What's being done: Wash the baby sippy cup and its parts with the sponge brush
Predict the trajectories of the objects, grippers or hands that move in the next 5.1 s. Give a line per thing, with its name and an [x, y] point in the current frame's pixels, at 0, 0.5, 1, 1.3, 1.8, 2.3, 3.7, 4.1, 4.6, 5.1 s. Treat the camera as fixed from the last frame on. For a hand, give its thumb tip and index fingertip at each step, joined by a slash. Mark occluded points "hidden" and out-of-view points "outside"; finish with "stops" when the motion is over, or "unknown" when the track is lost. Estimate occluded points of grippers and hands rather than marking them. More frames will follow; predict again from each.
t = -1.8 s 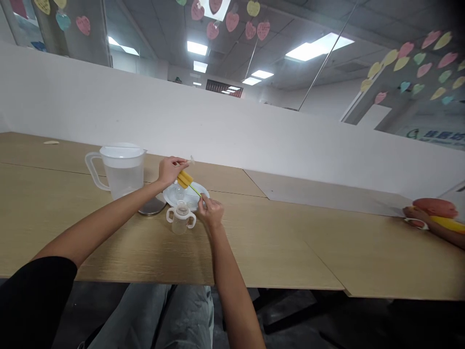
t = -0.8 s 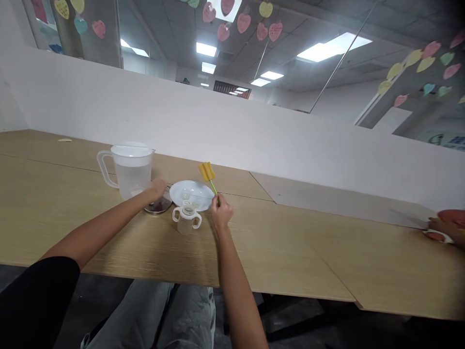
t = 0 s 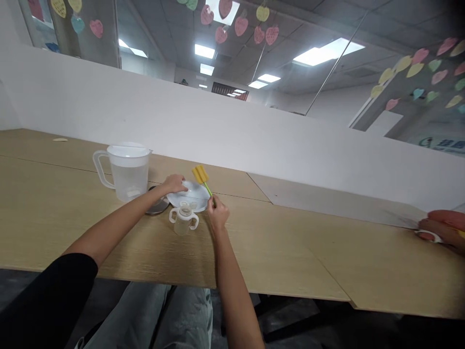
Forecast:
yellow sponge brush with green handle: [206, 184] [197, 189] [201, 188] [202, 188] [206, 186] [207, 186] [202, 189] [207, 187] stops
clear dome cap: [183, 189] [189, 178] [190, 176] [181, 170] [159, 190] hidden [157, 197] stops
small clear silicone spout: hidden hidden hidden hidden hidden [183, 184] [177, 170] [163, 194] hidden hidden
left hand: [187, 190]/[184, 181] [186, 184]/[197, 175] [196, 178]/[196, 174] [181, 175]/[187, 162] [158, 193]/[162, 189] [180, 187]/[185, 184] [178, 172]/[178, 170] [161, 203]/[160, 201] [177, 192]/[179, 193] [187, 207]/[188, 202]

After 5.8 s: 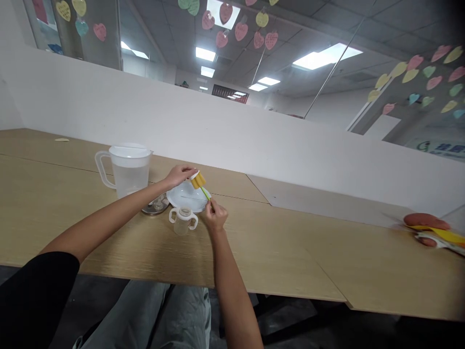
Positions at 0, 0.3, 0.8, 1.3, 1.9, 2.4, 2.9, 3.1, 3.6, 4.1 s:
yellow sponge brush with green handle: [203, 189] [201, 192] [202, 188] [208, 185] [209, 187] [209, 185] [209, 185] [209, 185] [196, 187] [194, 191]
clear sippy cup with white handles: [183, 220] [183, 220] [183, 220] [183, 220] [183, 220] [184, 219] [184, 222] [185, 222] [172, 175] [172, 170]
white screw ring: [194, 175] [192, 178] [180, 177] [161, 198] [161, 203] stops
left hand: [199, 170]/[196, 173] [194, 182]/[196, 173] [181, 183]/[185, 167] [162, 203]/[165, 192] [167, 195]/[170, 188] [188, 214]/[191, 211] [189, 231]/[191, 211] [190, 231]/[193, 212] [182, 181]/[183, 166] [175, 180]/[184, 169]

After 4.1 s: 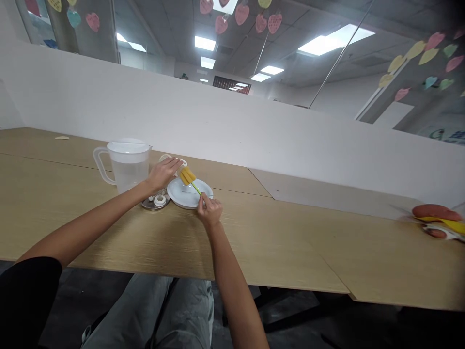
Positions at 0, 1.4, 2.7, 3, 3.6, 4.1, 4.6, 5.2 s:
yellow sponge brush with green handle: [194, 186] [194, 189] [218, 199] [216, 198] [210, 196] [208, 193] stops
clear sippy cup with white handles: [171, 166] [188, 179] [189, 170] [187, 194] [190, 218] stops
left hand: [175, 175]/[184, 164] [193, 184]/[199, 182] [194, 175]/[196, 162] [193, 195]/[188, 179] [194, 223]/[194, 205] [192, 221]/[190, 200] [168, 197]/[165, 198] [165, 194]/[162, 197]
right hand: [201, 197]/[201, 193] [205, 197]/[206, 196] [223, 205]/[221, 206] [220, 205]/[219, 207] [216, 207]/[217, 210] [223, 199]/[220, 202] [216, 195]/[214, 195] [215, 196]/[213, 198]

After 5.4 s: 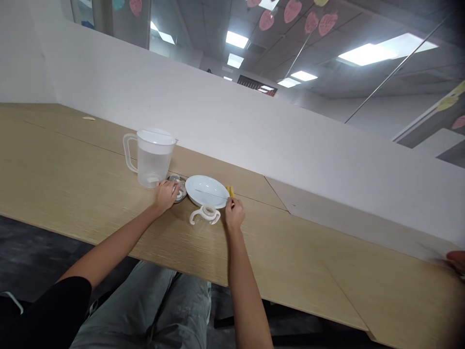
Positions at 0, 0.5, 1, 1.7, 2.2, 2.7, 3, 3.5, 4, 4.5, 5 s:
clear straw with flared end: [174, 182] [177, 176] [186, 174] [200, 188] [197, 197] stops
thin wire straw brush: [211, 194] [212, 194] [215, 192] [217, 191] [215, 192] [211, 196] [211, 194] [213, 192] [214, 197] [214, 199] [221, 199]
left hand: [179, 185]/[178, 185] [176, 180]/[176, 175] [181, 186]/[187, 180] [194, 194]/[199, 192] [200, 197]/[199, 197] [202, 199]/[198, 196] stops
right hand: [231, 199]/[227, 199] [231, 199]/[227, 198] [231, 197]/[228, 195] [229, 197]/[225, 195] [229, 197]/[225, 195] [223, 195]/[221, 193] [219, 194]/[217, 194] [227, 193]/[225, 188] [233, 193]/[232, 187] [233, 193]/[242, 184] [235, 202]/[248, 196]

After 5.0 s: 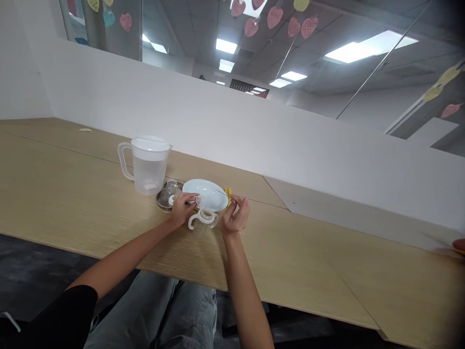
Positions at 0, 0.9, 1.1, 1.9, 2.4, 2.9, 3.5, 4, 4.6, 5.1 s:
thin wire straw brush: [214, 203] [205, 206] [205, 206] [206, 204] [203, 204] [202, 201] hidden hidden hidden hidden
right hand: [232, 204]/[245, 198] [208, 220]/[215, 219] [212, 221]/[216, 221] [222, 215]/[230, 211] [210, 217]/[210, 211] [208, 210]/[203, 201] [207, 205]/[201, 198] [202, 204]/[195, 197] stops

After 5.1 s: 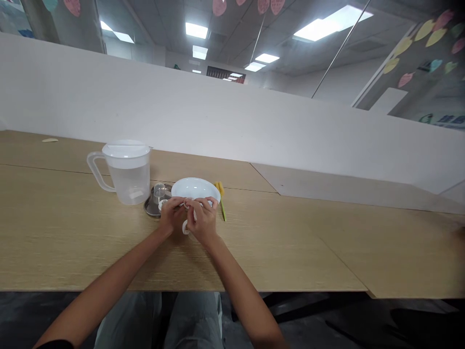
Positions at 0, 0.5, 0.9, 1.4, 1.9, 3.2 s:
thin wire straw brush: hidden hidden hidden [193, 203] [198, 205] [207, 191]
right hand: [192, 207]/[184, 202] [193, 204]/[186, 201] [192, 202]/[187, 199] [196, 206]/[190, 202] [204, 212]/[197, 207] [231, 190]/[226, 189]

